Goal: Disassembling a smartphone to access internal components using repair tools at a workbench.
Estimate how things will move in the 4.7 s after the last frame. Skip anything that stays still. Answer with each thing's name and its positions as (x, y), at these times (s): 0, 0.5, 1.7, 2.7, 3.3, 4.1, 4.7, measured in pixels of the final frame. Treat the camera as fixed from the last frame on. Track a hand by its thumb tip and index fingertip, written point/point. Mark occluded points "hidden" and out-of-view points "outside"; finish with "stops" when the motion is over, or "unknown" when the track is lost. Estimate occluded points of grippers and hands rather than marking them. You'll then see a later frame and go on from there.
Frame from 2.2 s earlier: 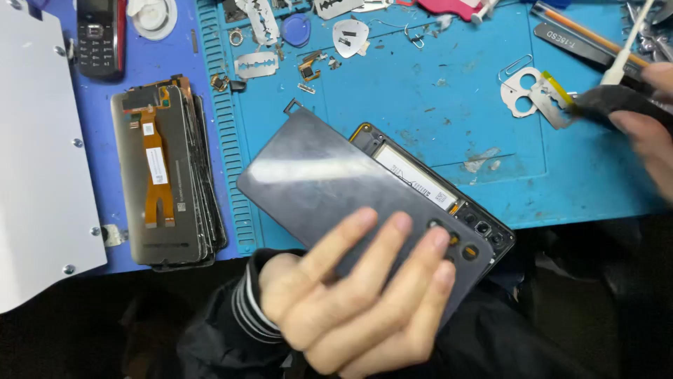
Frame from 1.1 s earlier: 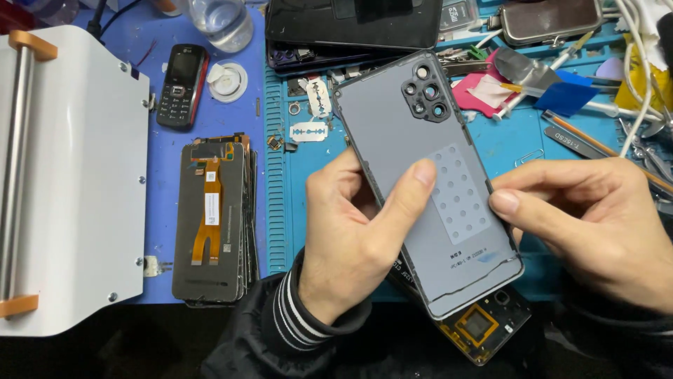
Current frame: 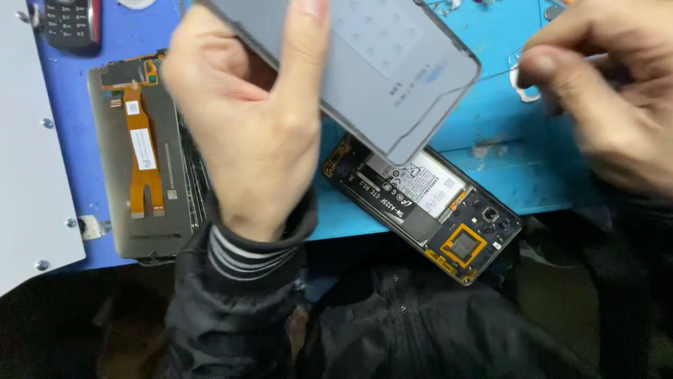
gray phone back cover: (352, 37) outside outside outside outside outside (224, 164)
left hand: outside/(306, 16) outside/(213, 9) outside outside outside outside/(7, 77) (156, 165)/(9, 65)
right hand: (530, 51)/(523, 79) (556, 38)/(533, 47) (467, 115)/(511, 46) (638, 29)/(630, 75) (462, 84)/(424, 61) unknown

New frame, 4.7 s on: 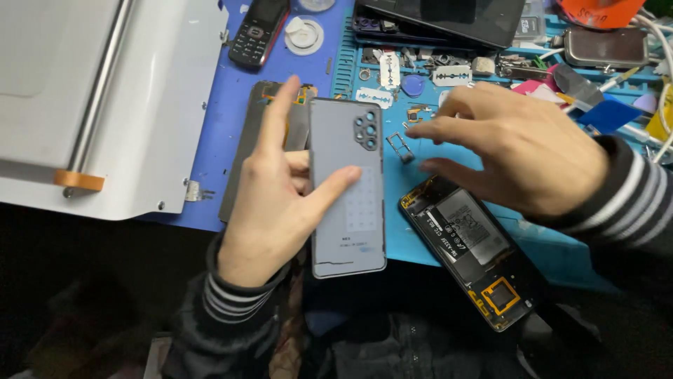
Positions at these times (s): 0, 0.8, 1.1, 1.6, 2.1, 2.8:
gray phone back cover: (348, 187) (374, 175) stops
opened smartphone body with exposed battery: (470, 251) (470, 251) (470, 251) (470, 251) (510, 257) (550, 185)
black SIM card tray: (400, 147) (437, 139) (378, 179) (390, 156) stops
left hand: (354, 171)/(295, 79) (366, 176)/(332, 107) (368, 274)/(354, 247) (382, 255)/(386, 246) (483, 273)/(502, 211) (642, 281)/(534, 121)
right hand: (433, 167)/(421, 136) (431, 154)/(438, 117) (379, 190)/(386, 153) (574, 279)/(596, 226) (536, 324)/(607, 262) (610, 202)/(612, 159)

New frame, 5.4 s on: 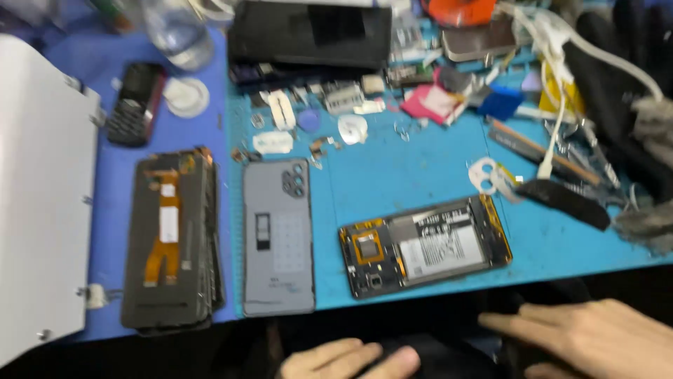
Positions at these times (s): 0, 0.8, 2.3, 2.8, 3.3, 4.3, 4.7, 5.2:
flat black pry tool: (564, 202) (546, 252) hidden hidden hidden (584, 260) stops
black work glove: (608, 95) (608, 95) (608, 95) (608, 95) (608, 95) (608, 95) (608, 95) outside
gray cloth rag: (650, 174) (650, 174) (650, 174) (650, 174) (650, 174) (650, 174) outside outside
left hand: (390, 375)/(412, 353) (473, 323)/(447, 261) (505, 334)/(483, 314) (499, 332)/(484, 315) (501, 337)/(491, 315) (496, 340)/(539, 332) (515, 340)/(547, 335) (494, 333)/(545, 330)
right hand: (525, 374)/(480, 312) (527, 256)/(539, 234) unknown

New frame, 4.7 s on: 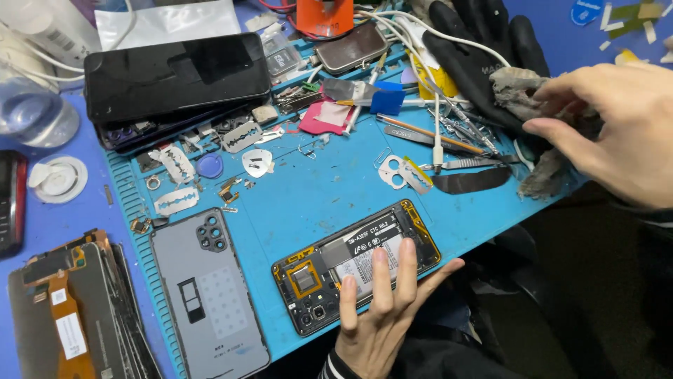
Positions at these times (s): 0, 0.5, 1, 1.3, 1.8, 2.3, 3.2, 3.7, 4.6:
black work glove: (484, 68) (528, 64) (475, 115) stops
gray cloth rag: (536, 121) (582, 53) (539, 94) stops
thin black precision screwdriver: hidden (499, 116) (510, 133) (517, 142) (527, 157) (537, 196) (483, 212) (428, 214) (421, 199)
left hand: (441, 269)/(460, 256) (422, 270)/(458, 253) (430, 277)/(463, 257) (428, 268)/(462, 260) (429, 269)/(460, 262) (437, 267)/(453, 258) (436, 308)/(454, 276) (427, 225)/(432, 212) (426, 223)/(428, 192)
right hand: (526, 125)/(539, 96) (608, 51)/(609, 31) (506, 117)/(502, 108) (495, 117)/(494, 99) (488, 110)/(491, 101) (589, 204)/(544, 182) (503, 224)/(511, 193) (444, 221)/(438, 199) (431, 189)/(423, 169)

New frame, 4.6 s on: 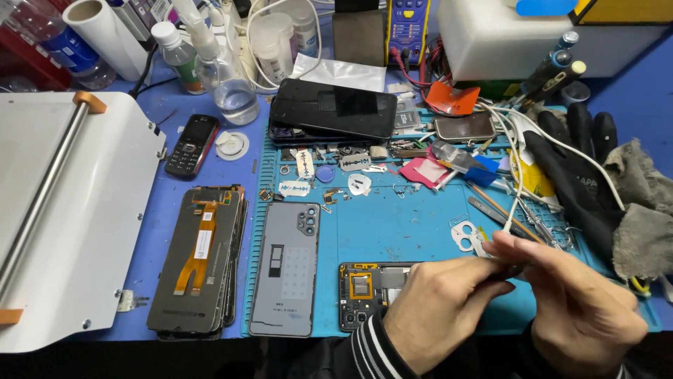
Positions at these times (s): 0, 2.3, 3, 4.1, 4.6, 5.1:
thin black precision screwdriver: (510, 271) (486, 282) (497, 284) (486, 286) (492, 277) (498, 286)
right hand: (522, 265)/(520, 245) (495, 285)/(492, 266) (523, 272)/(513, 249) (514, 284)/(514, 253) (525, 272)/(515, 245) (525, 274)/(542, 257)

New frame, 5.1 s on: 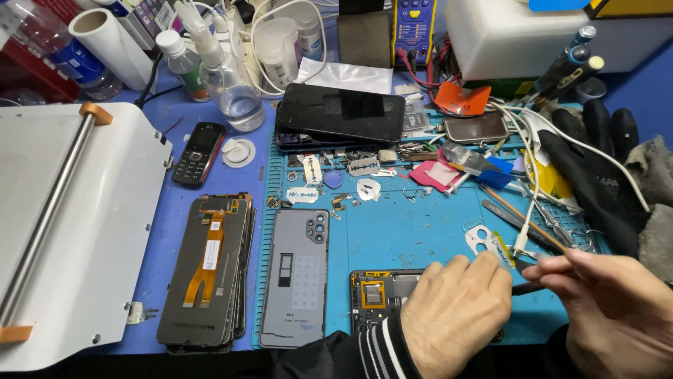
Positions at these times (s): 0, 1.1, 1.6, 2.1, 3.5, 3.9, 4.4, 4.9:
thin black precision screwdriver: (531, 286) (589, 292) (554, 285) (545, 282) (554, 289) (578, 300) (560, 291) (583, 298)
left hand: (494, 287)/(491, 296) (485, 282)/(487, 298) (450, 275)/(457, 279) (460, 275)/(458, 303) (443, 278)/(453, 294) (476, 289)/(481, 328) (455, 273)/(455, 301) (505, 296)/(496, 303)
right hand: (560, 275)/(579, 257) (647, 301)/(612, 271) (596, 277)/(581, 273) (579, 268)/(566, 268) (606, 279)/(590, 269) (624, 287)/(609, 280) (612, 278)/(597, 270) (647, 316)/(604, 285)

